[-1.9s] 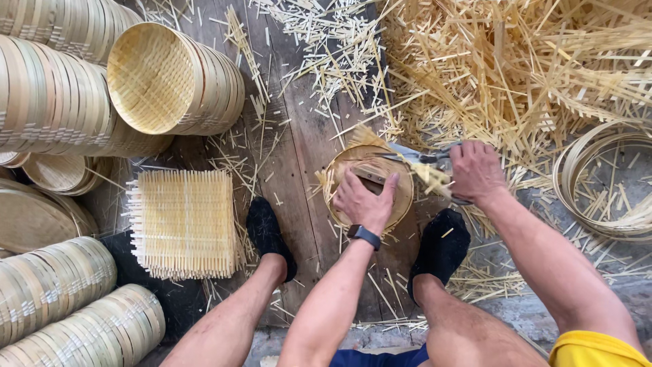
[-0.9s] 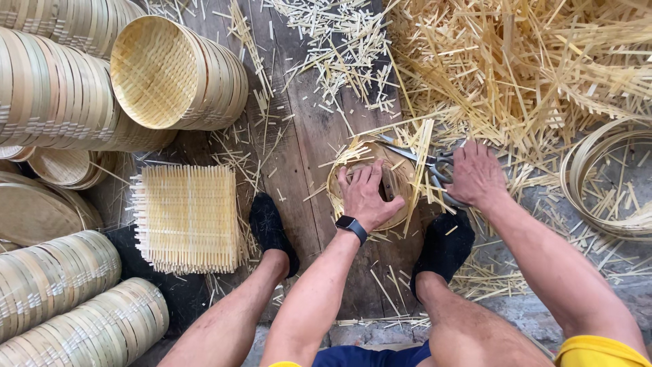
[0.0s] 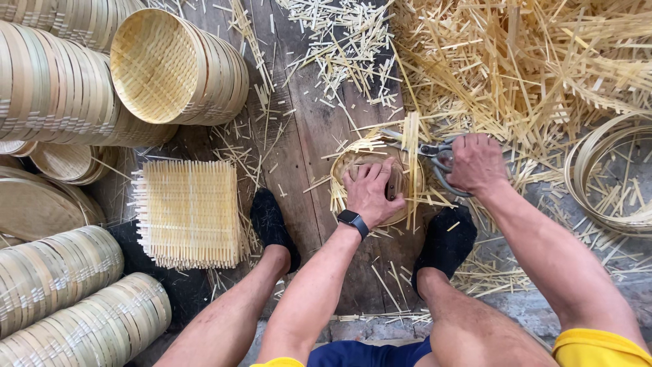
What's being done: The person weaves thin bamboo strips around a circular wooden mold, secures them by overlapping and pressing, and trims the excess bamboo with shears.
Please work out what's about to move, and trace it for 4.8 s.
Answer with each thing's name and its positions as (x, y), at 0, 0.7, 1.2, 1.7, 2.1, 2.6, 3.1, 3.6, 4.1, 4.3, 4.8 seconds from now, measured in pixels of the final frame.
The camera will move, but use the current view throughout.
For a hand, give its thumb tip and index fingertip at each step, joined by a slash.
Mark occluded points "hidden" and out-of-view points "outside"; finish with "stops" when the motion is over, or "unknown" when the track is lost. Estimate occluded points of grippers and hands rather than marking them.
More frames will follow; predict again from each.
large metal shears: (430, 151) (436, 153) (435, 152) (421, 151) (421, 150) (434, 152) (419, 155) (476, 135) (489, 128) stops
left hand: (400, 197)/(391, 157) (394, 183)/(342, 161) (389, 193)/(365, 153) (383, 207)/(386, 161) (401, 183)/(355, 157) (399, 190)/(365, 160) (395, 208)/(381, 168) (345, 202)/(293, 170) (340, 146)/(322, 117) (381, 125)/(376, 109) (387, 141)/(382, 132)
right hand: (447, 165)/(465, 153) (456, 160)/(473, 149) (456, 158)/(470, 148) (433, 163)/(456, 144) (437, 165)/(458, 144) (435, 161)/(465, 151) (433, 166)/(460, 159) (480, 151)/(494, 156) (448, 167)/(450, 162) (415, 175)/(420, 172) (414, 175)/(421, 175)

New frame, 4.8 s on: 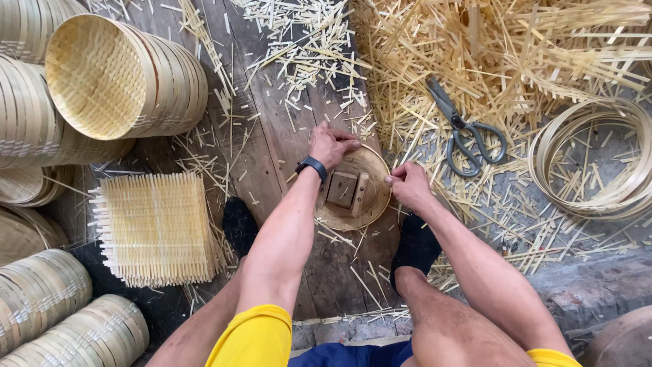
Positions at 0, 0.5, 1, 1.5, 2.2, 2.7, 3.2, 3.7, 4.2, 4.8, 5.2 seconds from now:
round wooden mold with handle: (348, 187) (344, 192) (348, 176) (345, 171) (354, 173) (360, 165) (362, 158) (363, 170) (437, 156) (470, 157) (467, 158)
round woven bamboo tray: (347, 187) (345, 192) (350, 176) (346, 172) (343, 160) (349, 152) (349, 146) (342, 147) (319, 187) (318, 184) (309, 182)
left hand: (358, 145)/(352, 136) (306, 186)/(302, 182) (320, 210)/(322, 205) (327, 204)/(329, 202) (320, 183)/(319, 166) (319, 180)/(330, 159) (324, 164)/(326, 147) (313, 162)/(321, 154) (253, 173)/(267, 172) (285, 206)/(281, 206) (356, 185)/(345, 172)
right hand: (388, 177)/(395, 176) (385, 194)/(391, 191) (382, 196)/(380, 198) (377, 194)/(379, 192) (378, 176)/(391, 157) (351, 200)/(385, 145) (355, 196)/(388, 143) (364, 205)/(396, 154) (424, 184)/(472, 145) (444, 169)/(494, 130) (440, 167)/(490, 130)

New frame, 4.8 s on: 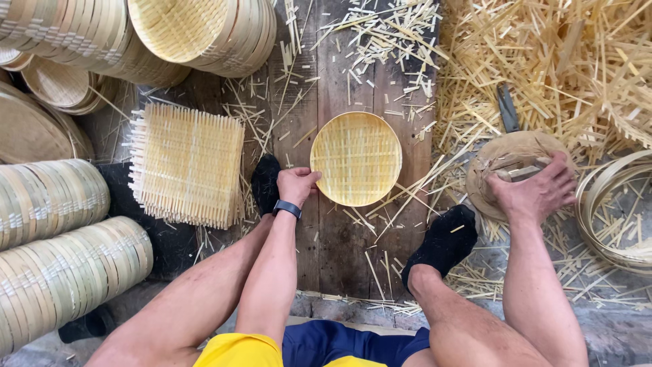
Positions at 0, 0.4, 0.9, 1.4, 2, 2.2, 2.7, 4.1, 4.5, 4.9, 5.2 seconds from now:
round wooden mold with handle: (520, 174) (515, 175) (519, 170) (525, 169) (439, 149) (383, 149) (377, 148) hidden hidden hidden hidden
round woven bamboo tray: (356, 159) (351, 154) outside outside outside stops
square woven bamboo mat: (187, 165) (187, 165) (187, 165) (187, 165) (187, 165) (187, 165) (184, 160) (374, 149) (399, 150) stops
left hand: (320, 171)/(314, 171) (399, 170)/(392, 154) (227, 56)/(240, 38) (207, 41)/(212, 29) (355, 127)/(360, 118) (336, 134)/(332, 120) (233, 173)/(204, 160) (326, 158)/(319, 150) (312, 140)/(293, 129) (295, 121)/(275, 112) (294, 116)/(275, 105)
right hand: (490, 179)/(558, 153) (486, 176)/(553, 151) (489, 174)/(558, 149) (494, 174)/(562, 149) (482, 163)/(473, 118) (413, 152)/(424, 130) (426, 180)/(426, 174) (418, 164)/(425, 155) (518, 156)/(541, 151) (635, 250)/(642, 246) (635, 231)/(633, 223)

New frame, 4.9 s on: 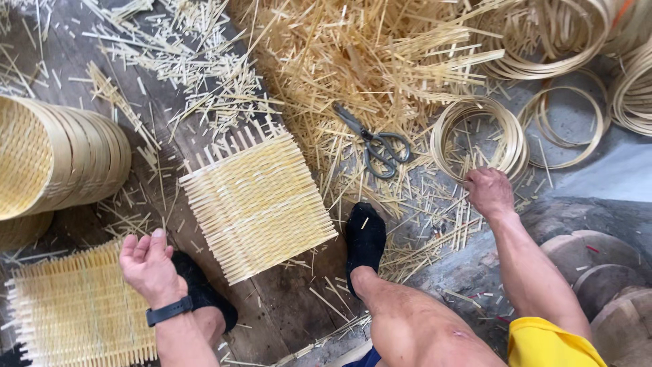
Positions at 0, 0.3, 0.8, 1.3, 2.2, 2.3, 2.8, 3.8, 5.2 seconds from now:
thin bamboo hoop: hidden (473, 141) (481, 139) (549, 73) (367, 252) (394, 347) (373, 315) (273, 236) (257, 190)
left hand: (160, 232)/(135, 234) (154, 229)/(129, 229) (157, 224)/(136, 222) (282, 205)/(269, 192) (308, 275)/(292, 250) (288, 278)/(289, 242) (207, 221)/(263, 260) (146, 209)/(171, 230) (210, 204)/(198, 195)
right hand: (463, 183)/(466, 178) (455, 172)/(452, 166) (466, 158)/(462, 160) (609, 96)/(580, 105) (364, 254)/(349, 219) (329, 299)/(323, 271) (266, 266)/(266, 263) (331, 142)/(316, 173) (292, 166)/(296, 158)

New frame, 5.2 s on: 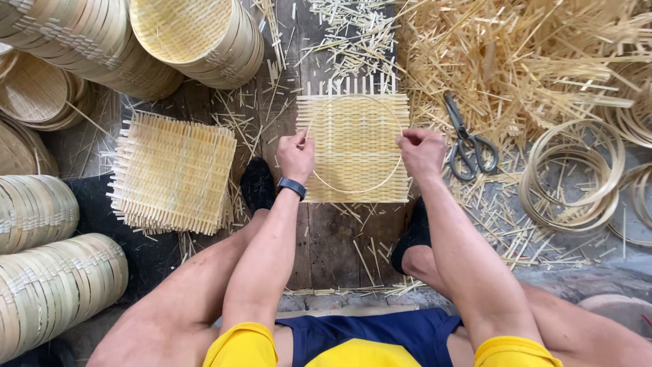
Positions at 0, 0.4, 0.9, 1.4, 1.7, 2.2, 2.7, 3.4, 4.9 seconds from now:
square woven bamboo mat: (352, 146) (352, 146) (352, 146) (352, 146) (352, 146) (360, 138) (360, 144) (354, 154) (366, 160)
thin bamboo hoop: (356, 145) (353, 151) (354, 154) (354, 154) (353, 159) (359, 156) (355, 151) (353, 157) (362, 162)
left hand: (311, 137)/(305, 126) (311, 153)/(304, 144) (312, 155)/(306, 148) (313, 155)/(307, 149) (312, 158)/(306, 153) (360, 114)/(359, 104) (356, 111)/(352, 113) (356, 108)/(345, 119) (344, 200)/(352, 186)
right hand: (399, 138)/(404, 133) (396, 146)/(400, 141) (396, 148)/(401, 143) (395, 150)/(401, 145) (396, 155)/(401, 150) (331, 198)/(334, 157) (348, 146)/(350, 130) (376, 113)/(382, 130) (463, 185)/(474, 178)

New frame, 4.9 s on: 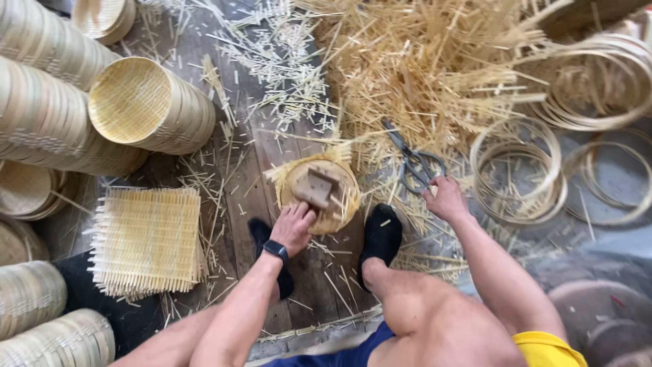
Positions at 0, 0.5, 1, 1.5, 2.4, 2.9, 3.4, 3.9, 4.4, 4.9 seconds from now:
large metal shears: (409, 154) (410, 183) (404, 181) (376, 193) (382, 181) (381, 178) (379, 175) (370, 176) stops
round wooden mold with handle: (318, 191) (319, 197) (321, 194) (321, 196) (333, 193) stops
square woven bamboo mat: (317, 193) (317, 199) (322, 195) (320, 198) (333, 195) stops
thin bamboo hoop: (318, 195) (317, 201) (321, 196) (320, 198) (332, 195) stops
left hand: (310, 233)/(312, 218) (338, 208)/(319, 171) (321, 208)/(341, 178) (340, 208)/(319, 179) (345, 208)/(317, 165) (339, 217)/(330, 167) (341, 204)/(309, 166) (339, 217)/(333, 167) (323, 218)/(342, 173) (342, 214)/(310, 167)
right hand: (424, 193)/(433, 184) (419, 211)/(424, 204) (396, 198)/(398, 197) (366, 211)/(382, 217) (395, 186)/(407, 186) (394, 181)/(407, 181) (388, 185)/(406, 174) (381, 182)/(397, 173) (388, 178)/(394, 175) (383, 182)/(398, 179)

